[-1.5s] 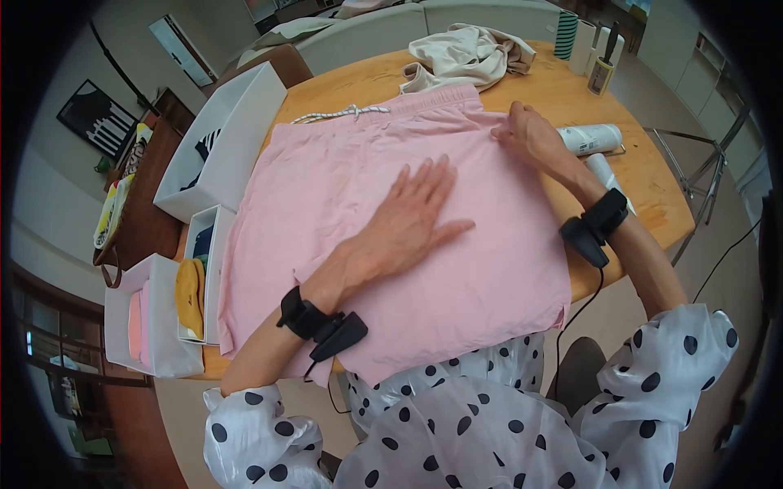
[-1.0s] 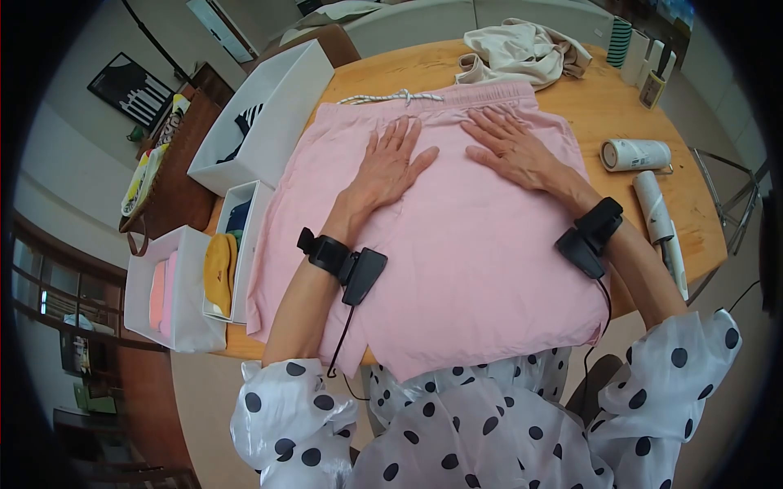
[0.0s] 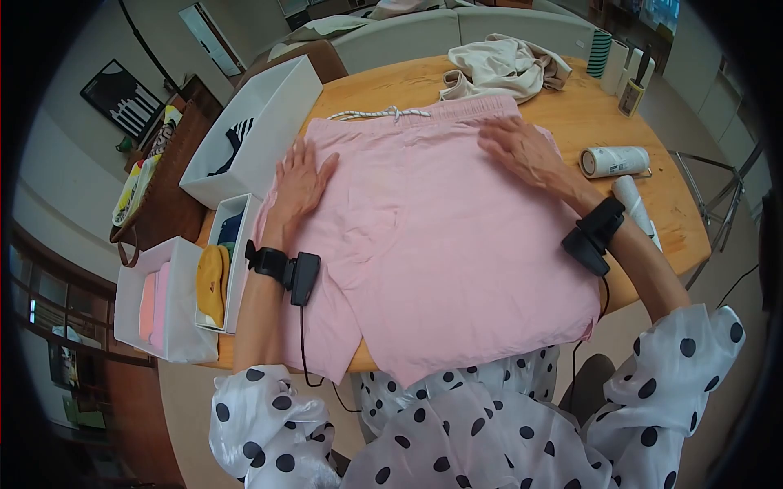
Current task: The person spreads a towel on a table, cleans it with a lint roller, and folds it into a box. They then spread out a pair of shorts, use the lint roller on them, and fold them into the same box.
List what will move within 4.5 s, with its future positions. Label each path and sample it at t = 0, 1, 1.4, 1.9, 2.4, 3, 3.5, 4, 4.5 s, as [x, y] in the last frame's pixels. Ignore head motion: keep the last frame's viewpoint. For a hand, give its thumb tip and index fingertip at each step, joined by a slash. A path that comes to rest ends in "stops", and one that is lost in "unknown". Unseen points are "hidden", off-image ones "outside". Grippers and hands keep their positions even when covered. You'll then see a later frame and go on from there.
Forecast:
pink drawstring shorts: [418, 237] [425, 230] [425, 229] [449, 237] [459, 236] [476, 231] [476, 247] [492, 252] [479, 259]
left hand: [334, 162]/[310, 140] [318, 138]/[309, 132] [309, 124]/[308, 124] [435, 109]/[419, 106] [444, 123]/[443, 112] [345, 123]/[358, 107] [430, 129]/[446, 139] [440, 61]/[445, 64] [441, 166]/[468, 158]
right hand: [482, 151]/[478, 124] [498, 106]/[497, 100] [499, 107]/[501, 99] [439, 92]/[445, 107] [458, 95]/[463, 98] [512, 105]/[489, 82] [512, 169]/[500, 122] [527, 175]/[520, 138] [521, 192]/[513, 152]

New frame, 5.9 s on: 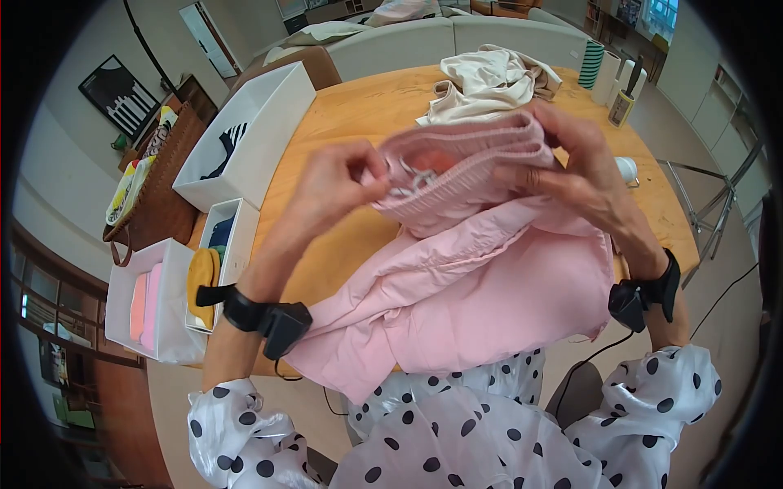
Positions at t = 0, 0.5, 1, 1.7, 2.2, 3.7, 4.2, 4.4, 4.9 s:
pink drawstring shorts: [471, 257] [358, 193] [328, 199] [401, 235] [392, 245] [393, 248] [396, 204] stops
left hand: [382, 184]/[374, 174] [33, 238]/[49, 129] [172, 66]/[203, 61] [300, 125]/[300, 135] [316, 224]/[337, 230] [333, 270]/[364, 261] [310, 201]/[304, 164] [287, 180]/[295, 142] [326, 197]/[336, 162]
right hand: [501, 178]/[501, 139] [593, 115]/[568, 38] [343, 3]/[320, 50] [399, 113]/[415, 100] [443, 203]/[454, 213] [460, 208]/[467, 199] [444, 110]/[433, 109] [438, 108]/[429, 93] [490, 233]/[490, 216]

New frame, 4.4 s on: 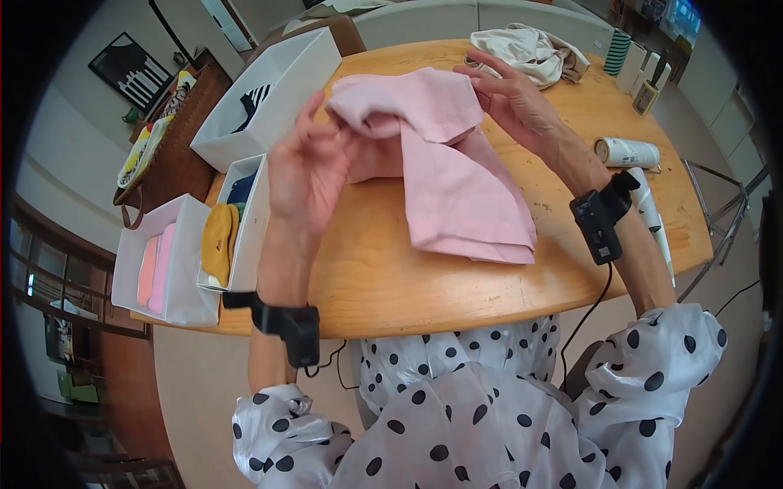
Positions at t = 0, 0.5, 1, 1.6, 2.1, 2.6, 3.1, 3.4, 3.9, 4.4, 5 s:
pink drawstring shorts: [434, 161] [435, 161] [443, 157] [416, 214] [399, 216] [434, 218] [433, 215] [426, 218] stops
left hand: [323, 122]/[330, 91] [357, 150]/[370, 114] [343, 166]/[360, 143] [294, 204]/[279, 190] [245, 195]/[242, 183] [409, 251]/[407, 203] [393, 279]/[396, 257] [384, 307]/[387, 282] [379, 317]/[381, 289] [361, 297]/[348, 267] [353, 290]/[344, 264]
right hand: [476, 70]/[465, 57] [522, 195]/[521, 180] [530, 179]/[527, 186] [437, 170]/[452, 166] [398, 72]/[390, 93] [404, 65]/[386, 98] [556, 194]/[544, 226] [557, 217]/[549, 242] [526, 262]/[541, 279] [474, 176]/[477, 192] [488, 157]/[500, 165]

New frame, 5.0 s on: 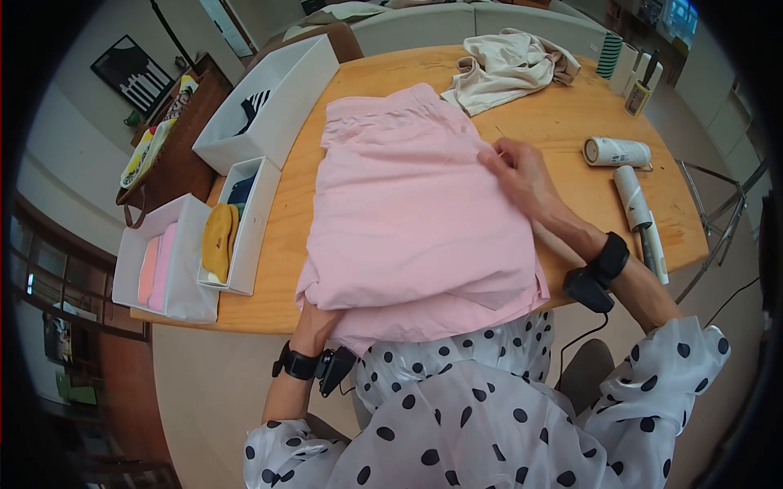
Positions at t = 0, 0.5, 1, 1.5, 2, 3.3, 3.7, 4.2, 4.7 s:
pink drawstring shorts: [416, 218] [413, 223] [414, 235] [397, 234] [409, 226] [424, 190] [422, 187] [413, 198] [413, 198]
left hand: [349, 288]/[340, 263] [380, 340]/[377, 306] [384, 384]/[384, 390] [309, 288]/[312, 305] [336, 291]/[311, 258] [423, 84]/[418, 76] [416, 74]/[414, 62] [427, 138]/[425, 111] [391, 132]/[384, 103]
right hand: [478, 157]/[490, 165] [495, 181]/[495, 168] [493, 204]/[483, 169] [455, 280]/[431, 236] [457, 291]/[435, 233] [454, 139]/[461, 126] [452, 140]/[450, 103] [422, 204]/[406, 162] [427, 170]/[424, 129]

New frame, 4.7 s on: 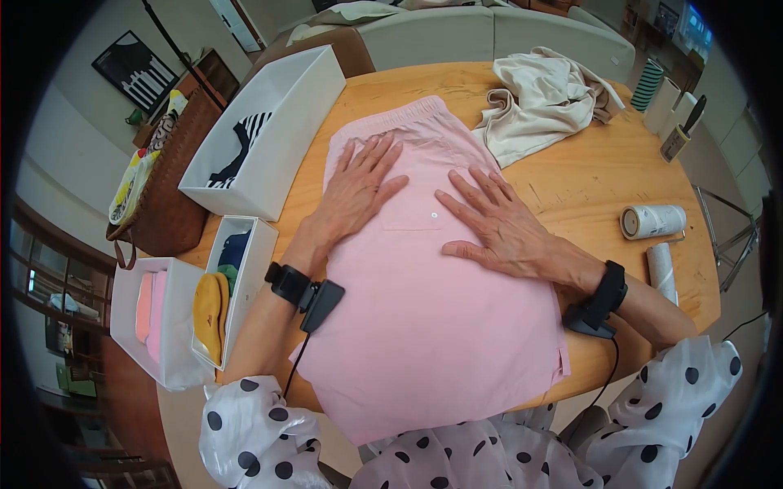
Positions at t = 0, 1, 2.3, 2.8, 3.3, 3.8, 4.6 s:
pink drawstring shorts: [426, 263] [426, 263] [428, 280] [428, 277] [440, 271] stops

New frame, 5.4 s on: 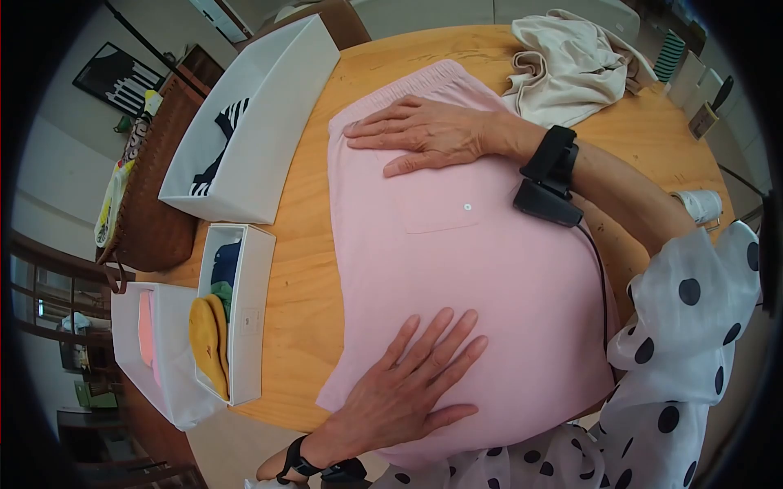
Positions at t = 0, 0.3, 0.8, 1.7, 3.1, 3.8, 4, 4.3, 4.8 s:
pink drawstring shorts: [462, 257] [462, 257] [462, 257] [462, 257] [462, 257] [454, 298] [423, 198] [437, 251] [437, 251]
right hand: [390, 174]/[352, 142] [408, 167]/[366, 134] [500, 290]/[454, 234] [609, 309]/[568, 299] [607, 421]/[597, 377] [651, 273]/[661, 272] [523, 81]/[525, 62] [495, 248]/[473, 175] [515, 246]/[502, 178]

